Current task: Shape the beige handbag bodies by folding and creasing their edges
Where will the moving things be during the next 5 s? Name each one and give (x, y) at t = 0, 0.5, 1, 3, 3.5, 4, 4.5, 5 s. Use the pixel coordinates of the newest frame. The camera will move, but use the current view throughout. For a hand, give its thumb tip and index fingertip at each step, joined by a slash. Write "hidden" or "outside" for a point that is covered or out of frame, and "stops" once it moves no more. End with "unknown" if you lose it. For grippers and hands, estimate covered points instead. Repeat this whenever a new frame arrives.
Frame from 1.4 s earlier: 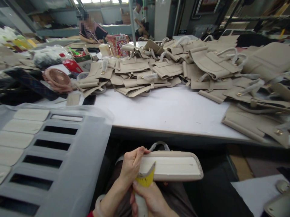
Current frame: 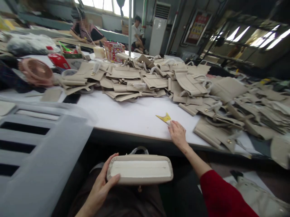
beige handbag body: (140, 169) (140, 169) (143, 169) hidden hidden (144, 157) (144, 154) (144, 154)
beige base panel with four studs: hidden hidden hidden hidden (190, 187) (145, 176) (143, 168) (145, 167)
left hand: (119, 172)/(116, 155) (108, 164)/(113, 157) (111, 165)/(115, 153) unknown
right hand: (171, 128)/(170, 123) (175, 161)/(167, 156) (171, 161)/(167, 154) unknown

